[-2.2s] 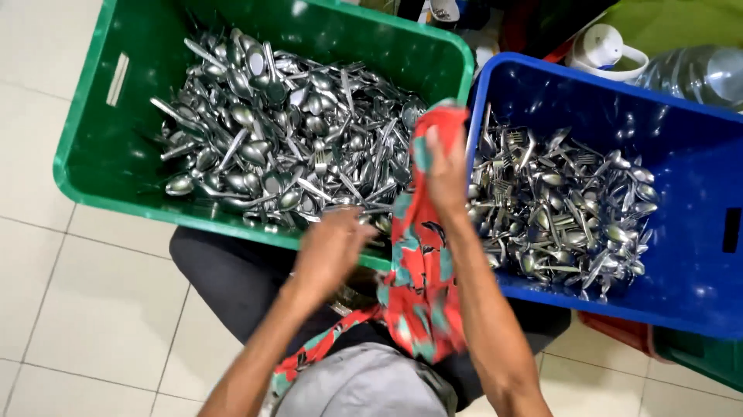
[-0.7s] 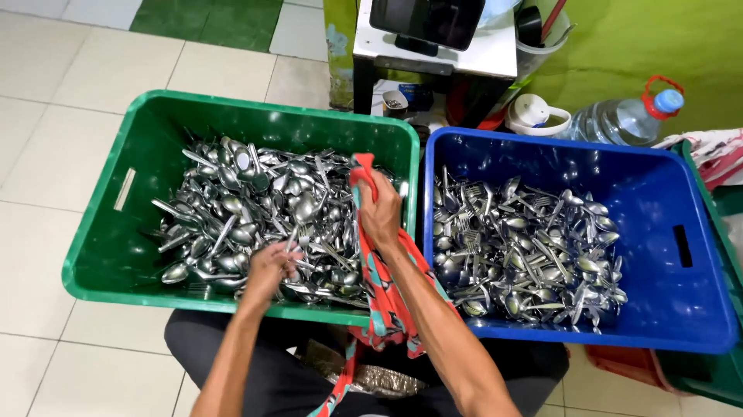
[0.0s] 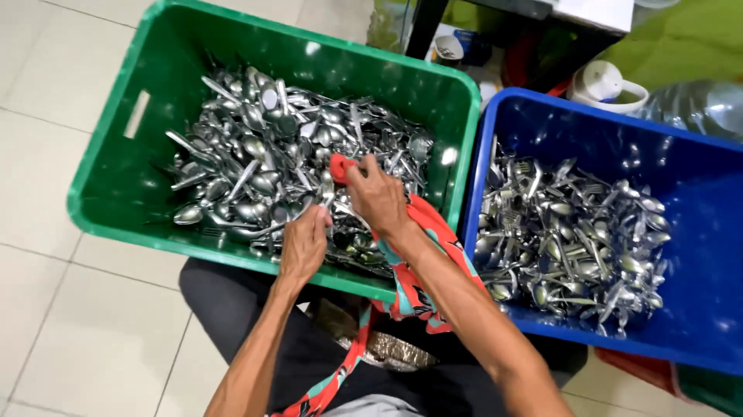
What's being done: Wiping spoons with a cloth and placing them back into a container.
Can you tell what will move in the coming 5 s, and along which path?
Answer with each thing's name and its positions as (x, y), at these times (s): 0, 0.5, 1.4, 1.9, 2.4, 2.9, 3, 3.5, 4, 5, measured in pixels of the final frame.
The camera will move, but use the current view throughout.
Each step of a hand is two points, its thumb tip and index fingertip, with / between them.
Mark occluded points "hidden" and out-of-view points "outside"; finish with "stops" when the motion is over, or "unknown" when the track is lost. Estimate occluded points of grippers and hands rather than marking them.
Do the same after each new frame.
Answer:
red floral cloth: (420, 266) (419, 274) (421, 271) (411, 265) (406, 275) (417, 280) (421, 278) (420, 275) (429, 267) (407, 275)
small bunch of steel spoons: (325, 199) (326, 207) (321, 205) (345, 194) (351, 216) (331, 171) (322, 164) (301, 167) (297, 156) (324, 157)
left hand: (323, 214)/(329, 228) (324, 214)/(332, 226) (326, 216)/(329, 225) (334, 216)/(334, 220) (338, 163)/(348, 157) (320, 140)/(341, 141) (303, 132)/(321, 136) (287, 135)/(285, 138) (278, 138)/(283, 136) (325, 148)/(329, 152)
right hand: (351, 179)/(352, 178) (347, 189)/(348, 187) (347, 188)/(337, 181) (374, 158)/(371, 164) (352, 178)/(359, 186) (341, 191)/(339, 184) (336, 206)/(335, 195) (368, 179)/(377, 181) (350, 203)/(348, 183) (341, 203)/(354, 207)

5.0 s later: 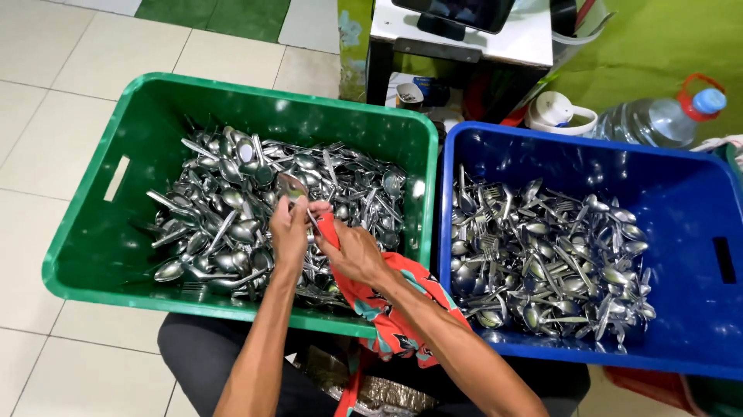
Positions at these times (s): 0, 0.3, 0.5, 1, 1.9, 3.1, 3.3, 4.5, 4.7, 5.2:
small bunch of steel spoons: (300, 199) (303, 201) (319, 228) (333, 217) (404, 187) hidden hidden hidden hidden hidden
small bunch of steel spoons: hidden hidden hidden hidden hidden (295, 198) (324, 213) (328, 224) (315, 231) (348, 179)
left hand: (299, 190)/(304, 195) (290, 202)/(308, 212) (309, 212)/(329, 230) (335, 221)/(329, 211) (348, 160)/(344, 140) (276, 213)/(284, 229) (302, 236)/(310, 252) (311, 240)/(309, 259) (293, 228)/(296, 240) (377, 254)/(366, 272)
right hand: (318, 240)/(332, 243) (338, 216)/(336, 212) (334, 212)/(335, 211) (339, 222)/(340, 230) (321, 271)/(335, 283) (345, 219)/(349, 218) (327, 230)/(327, 230) (352, 203)/(362, 197) (347, 230)/(355, 228) (361, 198)/(361, 206)

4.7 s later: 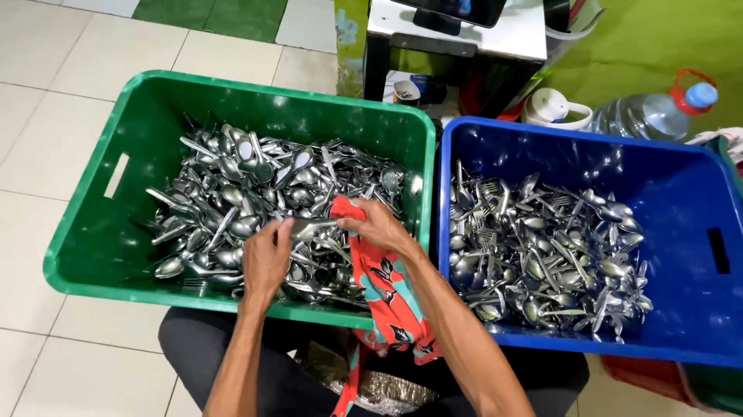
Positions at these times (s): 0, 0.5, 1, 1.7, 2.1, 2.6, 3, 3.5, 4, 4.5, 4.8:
red floral cloth: (385, 290) (388, 298) (386, 310) (390, 301) (385, 297) (389, 303) (386, 296) (394, 299) (391, 302) (392, 301) (390, 308)
small bunch of steel spoons: (311, 227) (343, 176) (295, 196) (332, 228) (329, 220) (319, 223) (330, 227) (312, 234) (352, 199) (364, 190) (343, 194)
left hand: (289, 224)/(292, 236) (373, 250)/(362, 268) (313, 211)/(329, 204) (327, 237)/(340, 253) (315, 221)/(332, 234) (315, 232)/(326, 247) (323, 245)/(323, 252) (309, 242)/(319, 255) (350, 258)/(339, 251) (351, 249)/(336, 246) (353, 229)/(341, 196)
right hand: (342, 226)/(350, 224) (356, 195)/(357, 202) (337, 223)/(337, 233) (343, 209)/(347, 210) (353, 203)/(352, 195) (339, 209)/(332, 203) (337, 210)/(336, 209) (334, 227)/(327, 211) (343, 211)/(352, 219) (350, 207)/(364, 229) (343, 232)/(339, 243)

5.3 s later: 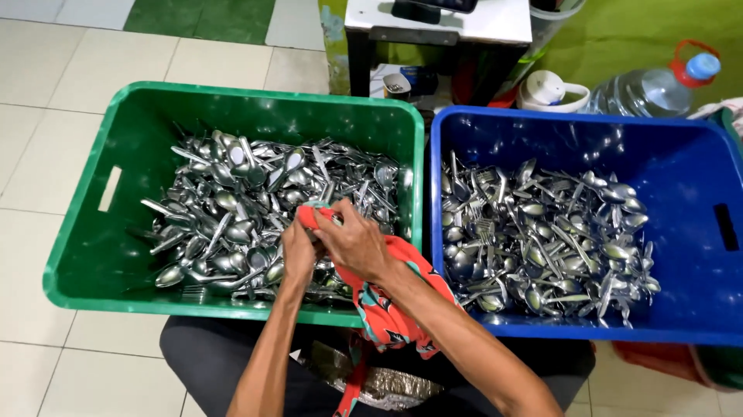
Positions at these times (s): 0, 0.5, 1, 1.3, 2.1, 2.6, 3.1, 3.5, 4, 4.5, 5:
red floral cloth: (390, 301) (384, 294) (382, 283) (379, 290) (384, 306) (389, 306) (385, 300) (380, 306) (385, 308) (378, 307) (386, 312)
small bunch of steel spoons: (311, 229) (312, 226) (325, 225) (325, 219) (294, 227) (296, 232) (314, 236) (297, 230) (285, 174) hidden hidden
left hand: (298, 210)/(322, 217) (319, 236)/(316, 229) (307, 234)/(313, 222) (319, 225)/(316, 211) (290, 218)/(270, 202) (278, 247)/(288, 269) (307, 248)/(314, 235) (312, 227)/(297, 228) (301, 184)/(284, 183) (531, 279)/(544, 194) (405, 210)/(408, 192)
right hand: (320, 220)/(318, 209) (341, 200)/(342, 194) (352, 187)/(350, 192) (341, 202)/(337, 223) (323, 252)/(335, 253) (319, 231)/(324, 228) (317, 228)/(327, 228) (315, 242)/(323, 255) (316, 263)/(338, 278) (303, 267)/(324, 274) (316, 253)/(332, 255)

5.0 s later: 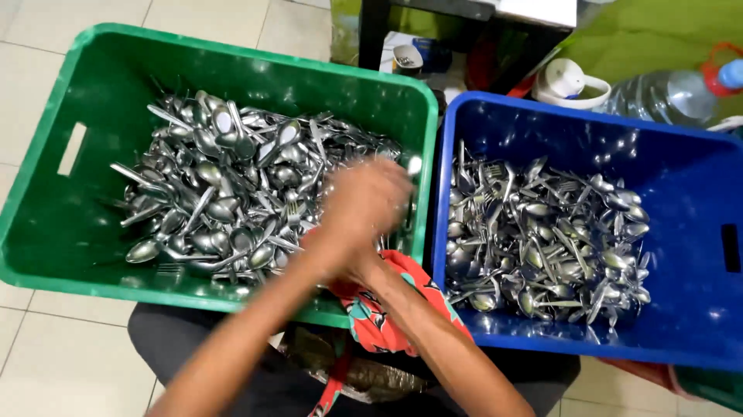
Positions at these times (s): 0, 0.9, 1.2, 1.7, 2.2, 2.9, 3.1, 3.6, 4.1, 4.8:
red floral cloth: (381, 310) (375, 301) (383, 297) (381, 296) (385, 302) (381, 283) (379, 285) (378, 284) (376, 293) (373, 301)
small bunch of steel spoons: hidden (289, 170) (306, 208) (308, 209) (307, 215) (318, 215) (317, 190) (324, 179) (300, 194) (302, 217)
left hand: (415, 211)/(419, 190) (279, 193)/(277, 205) (299, 219)/(302, 232) (299, 217)/(306, 236) (305, 221)/(309, 237) (298, 223)/(301, 235) (364, 242)/(335, 229) (329, 203)/(320, 193) (298, 208)/(308, 200) (302, 234)/(306, 219)
right hand: (310, 245)/(325, 246) (323, 219)/(323, 212) (333, 195)/(328, 191) (336, 194)/(335, 197) (331, 211)/(332, 211) (340, 211)/(346, 209) (341, 197)/(344, 195) (347, 197)/(348, 198) (332, 209)/(340, 202) (321, 213)/(324, 212)

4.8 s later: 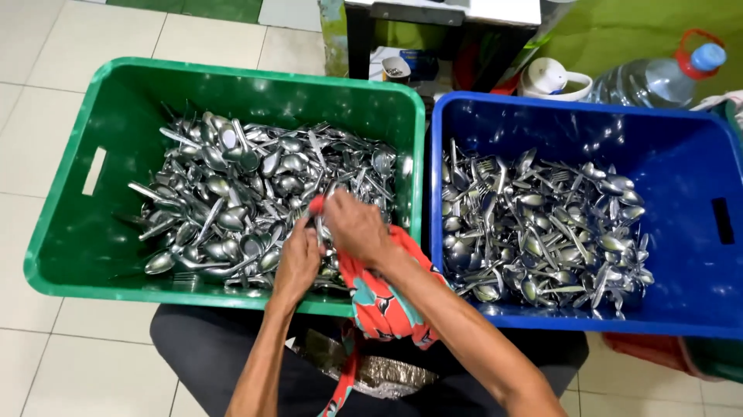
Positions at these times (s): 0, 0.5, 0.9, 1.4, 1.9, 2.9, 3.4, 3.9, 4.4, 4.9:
red floral cloth: (383, 292) (389, 296) (387, 294) (384, 291) (386, 275) (387, 284) (391, 292) (383, 291) (381, 273) (394, 267)
small bunch of steel spoons: (311, 218) (298, 226) (312, 223) (318, 224) (314, 193) (297, 198) (324, 232) (340, 205) (318, 238) (343, 242)
left hand: (312, 233)/(316, 219) (310, 235)/(307, 220) (309, 242)/(306, 217) (288, 250)/(295, 226) (305, 212)/(255, 199) (306, 215)/(313, 199) (332, 249)/(336, 234) (332, 231)/(310, 207) (311, 195)/(327, 181) (341, 202)/(352, 213)
right hand: (329, 212)/(331, 211) (309, 225)/(306, 221) (330, 207)/(331, 209) (358, 194)/(363, 209) (357, 191)/(352, 192) (356, 196)/(351, 194) (327, 220)/(321, 217) (347, 207)/(353, 217) (349, 199)/(349, 197) (377, 183)/(373, 182)

